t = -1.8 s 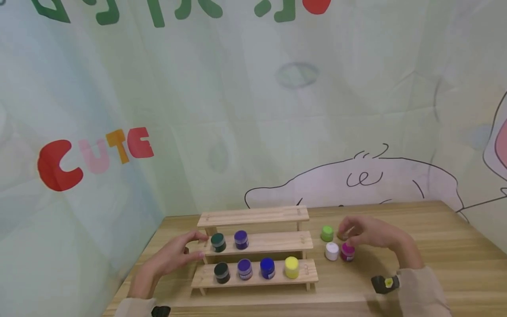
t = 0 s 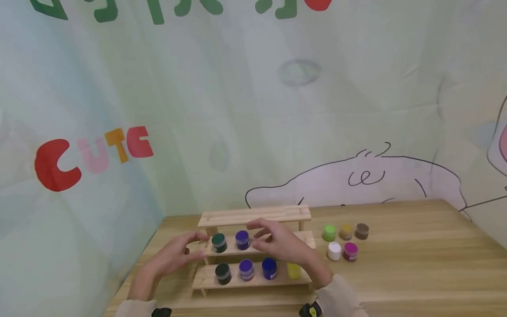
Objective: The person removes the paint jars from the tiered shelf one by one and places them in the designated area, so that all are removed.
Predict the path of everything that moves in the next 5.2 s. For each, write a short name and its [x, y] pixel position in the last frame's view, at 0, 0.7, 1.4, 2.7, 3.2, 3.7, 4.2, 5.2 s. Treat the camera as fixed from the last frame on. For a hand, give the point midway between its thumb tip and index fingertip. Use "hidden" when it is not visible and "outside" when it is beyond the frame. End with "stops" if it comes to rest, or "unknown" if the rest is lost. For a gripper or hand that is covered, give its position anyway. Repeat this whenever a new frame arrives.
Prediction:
dark purple paint jar: [242, 240] [242, 242] [256, 242] [321, 226] [341, 224] [356, 231] [365, 239] [369, 251]
right hand: [239, 233] [229, 239] [243, 237] [308, 220] [326, 220] [342, 229] [351, 238] [350, 237]

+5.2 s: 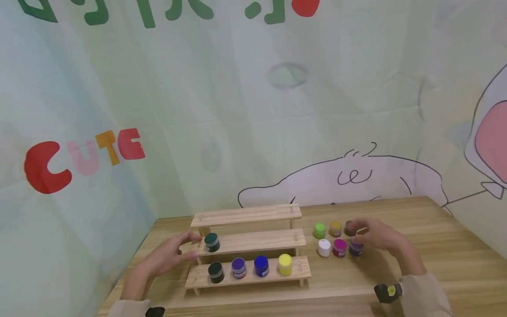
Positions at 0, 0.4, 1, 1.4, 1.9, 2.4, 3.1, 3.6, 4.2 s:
dark green paint jar: [212, 241] [212, 241] [212, 241] [212, 241] [212, 241] [212, 241] [230, 233] [269, 216] [314, 211]
right hand: [339, 234] [326, 222] [278, 217] [237, 223] [211, 232] [201, 238] [218, 230] [257, 214] [301, 208]

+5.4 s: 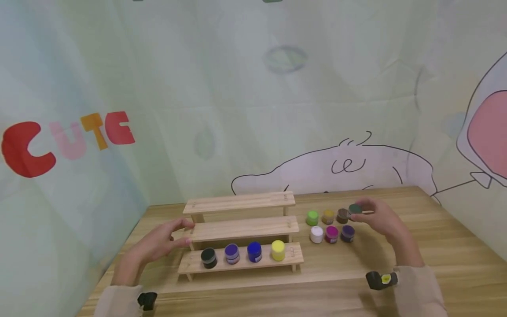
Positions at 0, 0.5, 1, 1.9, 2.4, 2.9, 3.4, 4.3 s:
dark green paint jar: [355, 211] [359, 220] [363, 231] stops
yellow paint jar: [278, 250] [278, 250] [278, 250] [278, 250] [278, 250] [278, 250] [278, 251] [293, 245]
right hand: [339, 210] [348, 218] [351, 229] [332, 210] [293, 221] [275, 237] [265, 249] [279, 243]

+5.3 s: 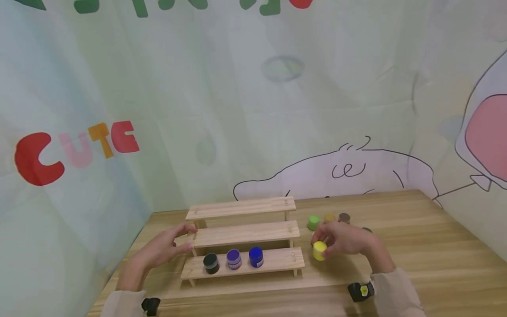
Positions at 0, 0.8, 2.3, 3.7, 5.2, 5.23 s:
blue paint jar: [256, 257] [256, 257] [256, 257] [257, 259] [299, 240] [300, 240]
right hand: [306, 249] [311, 255] [271, 242] [245, 257] [286, 237] [287, 238]

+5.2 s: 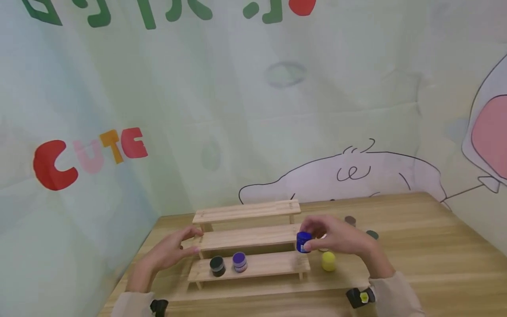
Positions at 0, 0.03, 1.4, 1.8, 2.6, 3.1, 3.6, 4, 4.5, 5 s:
blue paint jar: [303, 242] [304, 242] [345, 255] [343, 259] stops
violet paint jar: [239, 262] [239, 262] [239, 262] [239, 262] [239, 262] [239, 262] [239, 262] [239, 263] [269, 246] [329, 235]
right hand: [291, 240] [292, 240] [332, 255] [333, 256] [284, 232] [250, 249] [229, 261] [227, 262] [256, 246] [315, 233]

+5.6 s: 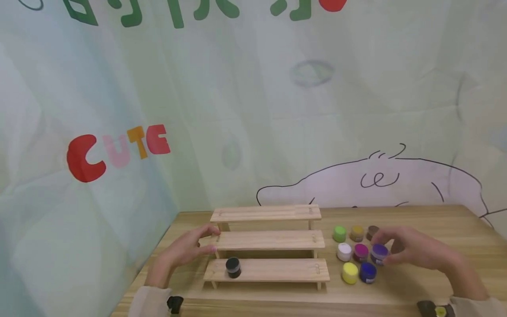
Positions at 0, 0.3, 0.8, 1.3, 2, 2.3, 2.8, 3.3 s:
violet paint jar: [379, 254] [385, 261] [388, 271] [386, 275] stops
right hand: [363, 252] [372, 260] [377, 270] [374, 262] [319, 250] [292, 246] [244, 249] [221, 261]

